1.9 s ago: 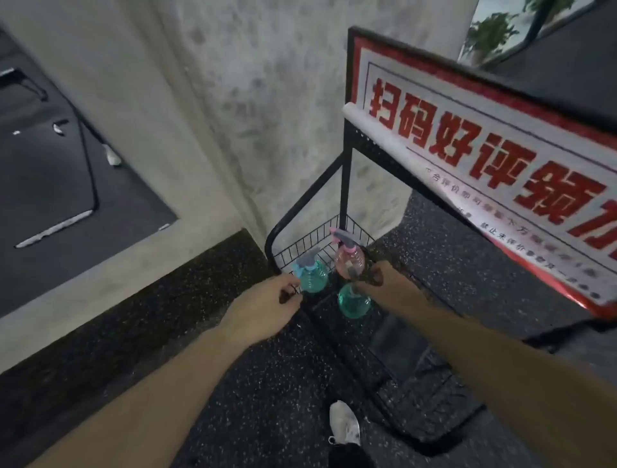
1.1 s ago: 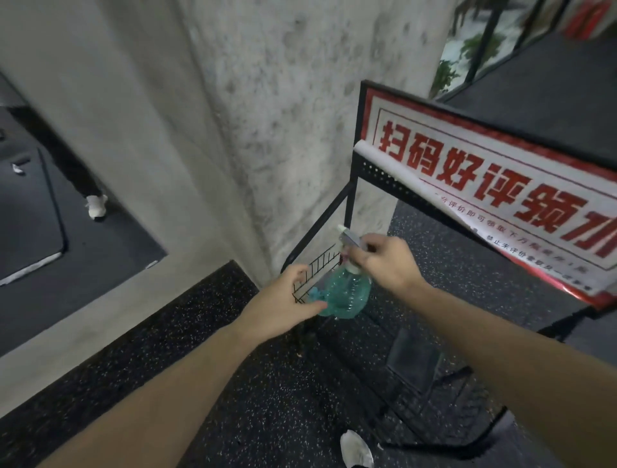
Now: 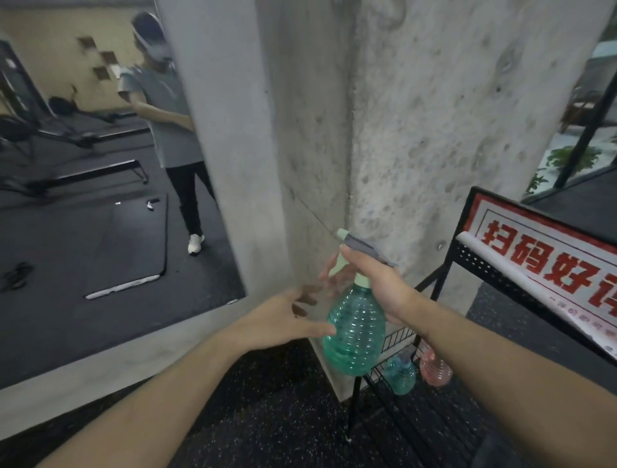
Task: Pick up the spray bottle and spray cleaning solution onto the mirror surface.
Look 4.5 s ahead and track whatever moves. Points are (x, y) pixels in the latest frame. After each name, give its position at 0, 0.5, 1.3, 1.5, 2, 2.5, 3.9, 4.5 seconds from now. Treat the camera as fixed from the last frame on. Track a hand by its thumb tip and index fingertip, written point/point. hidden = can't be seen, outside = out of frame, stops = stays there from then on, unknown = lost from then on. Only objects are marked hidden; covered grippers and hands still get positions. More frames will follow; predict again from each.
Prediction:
green ribbed spray bottle: (355, 317) (360, 326) (369, 356) (358, 362) (300, 368) (215, 401) (172, 347) (223, 268)
left hand: (339, 326)/(324, 289) (295, 265)/(307, 267) (321, 271)/(329, 271) (315, 281)/(321, 281) (254, 276)/(254, 318) (168, 303)/(177, 317) (136, 245)/(125, 293) (189, 198)/(190, 225)
right hand: (337, 245)/(327, 271) (341, 246)/(327, 275) (340, 262)/(314, 310) (327, 268)/(304, 320) (249, 305)/(233, 326) (171, 313)/(157, 328) (134, 269)/(132, 302) (179, 232)/(176, 250)

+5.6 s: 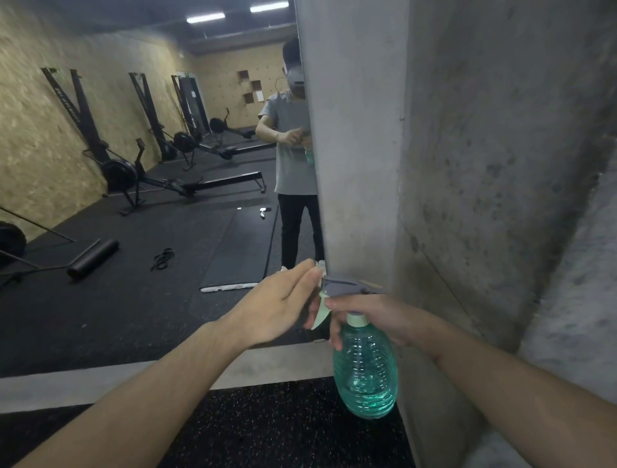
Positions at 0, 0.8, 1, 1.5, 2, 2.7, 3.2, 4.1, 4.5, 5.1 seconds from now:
green ribbed spray bottle: (364, 357) (234, 333) (201, 336) (152, 345) (109, 357) (80, 369) (134, 301) (232, 18) outside outside
left hand: (322, 268)/(317, 295) (204, 264)/(208, 259) (174, 260)/(171, 276) (134, 262)/(134, 284) (99, 265)/(104, 275) (56, 277)/(80, 292) (79, 219)/(80, 239) outside/(131, 6) outside outside
right hand: (318, 299)/(316, 325) (206, 279)/(203, 291) (174, 284)/(170, 293) (126, 291)/(128, 295) (104, 298)/(86, 306) (72, 309)/(64, 317) (110, 240)/(125, 253) outside outside outside

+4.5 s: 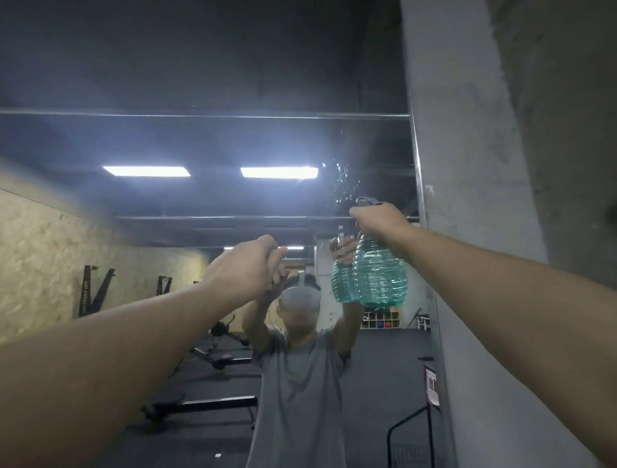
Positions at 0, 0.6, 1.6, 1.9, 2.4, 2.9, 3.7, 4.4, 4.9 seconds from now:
green ribbed spray bottle: (378, 262) (279, 244) (190, 234) (174, 239) (70, 226) outside outside outside outside
left hand: (282, 244)/(274, 257) (176, 239)/(171, 250) (78, 235)/(68, 251) (62, 236)/(48, 254) outside outside outside outside outside
right hand: (354, 213)/(352, 219) (256, 192)/(268, 195) (164, 178)/(166, 188) (153, 185)/(152, 194) (37, 171)/(52, 167) outside outside outside outside

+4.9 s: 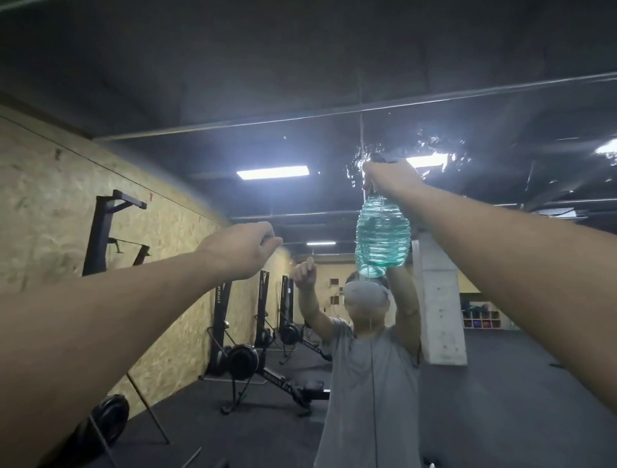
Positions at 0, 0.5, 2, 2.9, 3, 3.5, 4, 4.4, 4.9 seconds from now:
green ribbed spray bottle: (383, 222) (306, 214) (92, 229) (49, 233) (43, 234) outside outside outside outside
left hand: (279, 234)/(268, 248) (231, 231)/(221, 242) outside outside outside outside outside outside outside
right hand: (369, 171)/(365, 171) (289, 165)/(289, 156) (65, 177)/(80, 187) (27, 190)/(30, 200) (22, 192)/(24, 202) outside outside outside outside

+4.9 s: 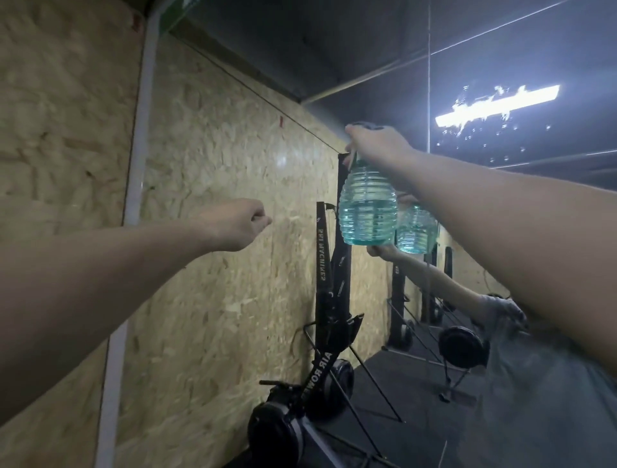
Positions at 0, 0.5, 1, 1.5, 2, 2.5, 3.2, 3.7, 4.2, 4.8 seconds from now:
green ribbed spray bottle: (367, 196) (304, 216) (224, 214) (175, 225) (168, 220) (165, 214) (132, 210) (120, 217) (122, 252) (109, 327)
left hand: (270, 215)/(257, 229) (227, 231)/(215, 243) (152, 231)/(141, 241) (107, 241)/(98, 251) (110, 242)/(100, 249) (114, 231)/(107, 238) (88, 225)/(81, 232) (81, 237)/(74, 243) (84, 253)/(81, 258) (86, 310)/(78, 318)
right hand: (352, 127)/(345, 148) (290, 165)/(287, 180) (210, 170)/(210, 182) (163, 186)/(162, 197) (156, 184)/(156, 195) (154, 180)/(153, 191) (119, 182)/(123, 192) (109, 190)/(111, 200) (112, 226)/(114, 235) (103, 301)/(109, 310)

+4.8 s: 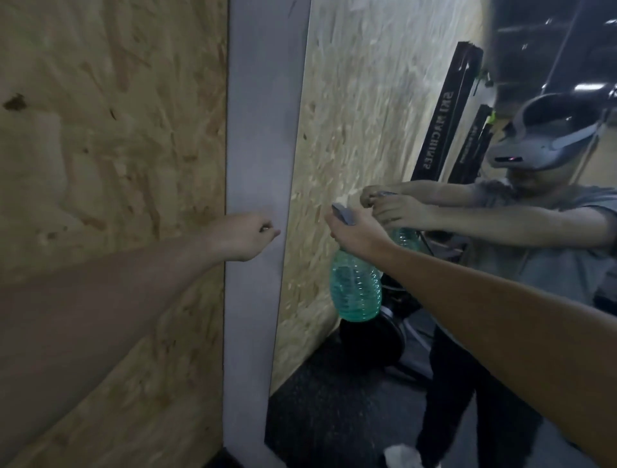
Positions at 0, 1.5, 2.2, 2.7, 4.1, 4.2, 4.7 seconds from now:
green ribbed spray bottle: (356, 276) (426, 437) outside outside hidden hidden hidden
left hand: (277, 227)/(261, 244) (340, 363)/(323, 375) (563, 442)/(536, 445) outside outside outside unknown
right hand: (324, 212)/(333, 232) (435, 367)/(431, 385) outside outside outside unknown

